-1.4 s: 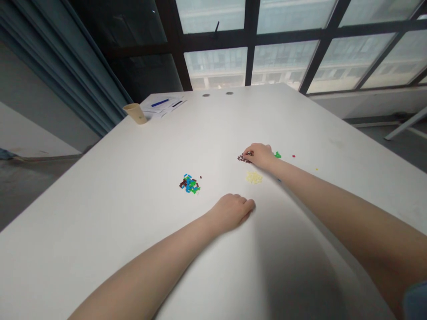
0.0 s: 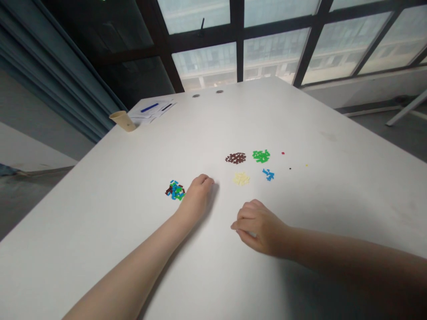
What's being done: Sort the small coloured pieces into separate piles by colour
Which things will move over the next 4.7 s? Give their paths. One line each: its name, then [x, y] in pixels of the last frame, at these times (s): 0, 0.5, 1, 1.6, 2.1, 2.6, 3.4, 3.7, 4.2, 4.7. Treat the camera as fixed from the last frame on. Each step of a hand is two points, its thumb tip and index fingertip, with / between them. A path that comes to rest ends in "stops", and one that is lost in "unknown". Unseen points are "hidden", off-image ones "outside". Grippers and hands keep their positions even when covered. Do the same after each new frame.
small brown bead: hidden [221, 190] [236, 203] [238, 209] [240, 211] [239, 153] hidden hidden hidden hidden
left hand: [205, 188]/[215, 185] [218, 191]/[222, 188] [235, 203]/[234, 196] [238, 208]/[237, 198] [239, 211]/[241, 198] [242, 215]/[246, 207] [245, 213]/[247, 209] [239, 201]/[240, 206] [181, 195]/[187, 193] [187, 192]/[190, 194]
right hand: [240, 230]/[234, 233] [240, 230]/[235, 234] [247, 219]/[243, 222] [245, 211]/[243, 210] [245, 212]/[239, 211] [242, 153]/[240, 153] [235, 149]/[231, 152] [234, 167]/[238, 172] [240, 245]/[247, 252] [241, 248]/[249, 254]

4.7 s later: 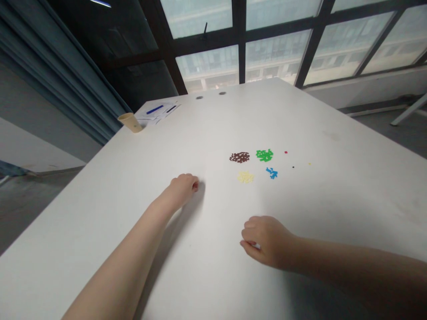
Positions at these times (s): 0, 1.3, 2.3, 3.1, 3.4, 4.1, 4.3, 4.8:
small green bead: hidden [244, 213] [248, 207] [274, 153] [274, 154] hidden hidden hidden
left hand: [193, 189]/[196, 192] [244, 209]/[243, 204] [246, 203]/[249, 208] [248, 206]/[252, 213] stops
right hand: [246, 243]/[254, 248] [245, 240]/[256, 246] [254, 208]/[249, 207] [276, 154]/[274, 156] [276, 155]/[275, 156] stops

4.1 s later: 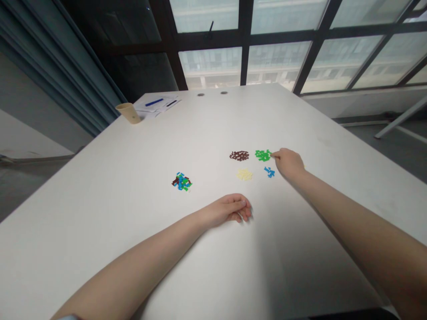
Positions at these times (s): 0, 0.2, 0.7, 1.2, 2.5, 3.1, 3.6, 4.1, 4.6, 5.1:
green tube bead: hidden hidden hidden hidden [243, 196] [246, 202] [248, 203] [254, 194] [276, 153] [272, 154]
left hand: [248, 202]/[250, 208] [248, 202]/[250, 208] [249, 201]/[250, 209] [188, 185]/[191, 184] [242, 197]/[243, 195] [245, 203]/[242, 201] [246, 206]/[242, 205] [252, 223]/[239, 222] stops
right hand: [277, 157]/[271, 157] [276, 157]/[272, 157] [277, 158]/[274, 156] [243, 231]/[247, 235] [245, 231]/[246, 233] [245, 231]/[247, 234] [254, 208]/[250, 204] [261, 196]/[257, 196] [279, 154]/[279, 155] [276, 153]/[275, 154]

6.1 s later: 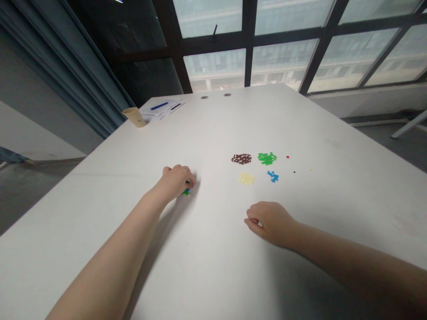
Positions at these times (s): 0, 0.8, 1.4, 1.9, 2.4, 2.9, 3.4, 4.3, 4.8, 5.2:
brown tube bead: hidden [247, 208] [246, 204] [246, 203] [250, 198] [255, 173] [243, 152] hidden hidden hidden
left hand: [188, 184]/[192, 187] [247, 206]/[249, 207] [244, 206]/[241, 204] [243, 205]/[241, 204] [246, 209]/[244, 215] [249, 229]/[247, 231] [249, 229]/[244, 231] [191, 193]/[198, 192] [190, 191]/[194, 194] [196, 200]/[205, 197]
right hand: [250, 220]/[259, 226] [249, 219]/[258, 225] [249, 218]/[256, 223] [252, 208]/[248, 204] [257, 202]/[253, 201] [260, 175]/[259, 176] [245, 152]/[244, 152] [254, 222]/[255, 228] [254, 234]/[257, 239] [255, 236]/[257, 241]

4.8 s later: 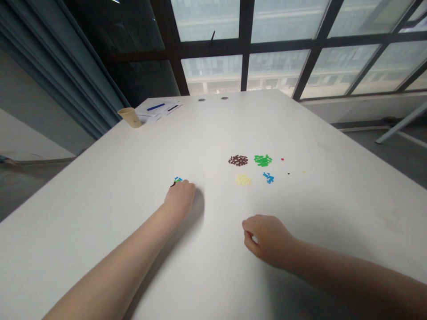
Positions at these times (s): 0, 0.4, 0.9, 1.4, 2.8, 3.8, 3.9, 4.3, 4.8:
small white bead: hidden hidden [237, 200] [239, 207] [295, 160] hidden hidden hidden hidden
left hand: [187, 192]/[190, 196] [192, 202]/[202, 199] [240, 205]/[236, 199] [243, 212]/[237, 203] [248, 218]/[247, 212] [194, 187]/[197, 189] [173, 184]/[176, 183] [177, 194]/[180, 191] [178, 180]/[179, 179]
right hand: [251, 235]/[253, 240] [251, 237]/[253, 242] [251, 235]/[253, 241] [249, 221]/[247, 225] [296, 159]/[298, 158] [244, 255]/[255, 256] stops

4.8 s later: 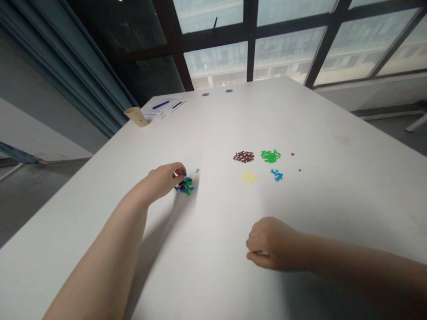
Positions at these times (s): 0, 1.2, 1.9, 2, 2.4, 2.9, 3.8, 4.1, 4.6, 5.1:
blue tube bead: hidden [239, 197] [272, 177] [283, 162] [281, 171] stops
green tube bead: [197, 171] [202, 164] [202, 164] [202, 164] [202, 164] [202, 164] [226, 182] [236, 190] [253, 213] [252, 209]
left hand: [183, 178]/[185, 177] [234, 192]/[243, 197] [244, 201]/[252, 208] [245, 203]/[251, 210] [249, 213]/[256, 218] [246, 210]/[253, 215] [206, 174]/[212, 174] [236, 192]/[238, 189] [253, 217]/[250, 213] [251, 213]/[248, 210]
right hand: [252, 255]/[264, 256] [252, 243]/[260, 243] [274, 180]/[271, 178] [283, 165]/[282, 163] [284, 170]/[283, 173] [255, 241]/[264, 244] [254, 236]/[264, 239] [255, 236]/[264, 239] [254, 237]/[261, 238] [258, 212]/[254, 210]

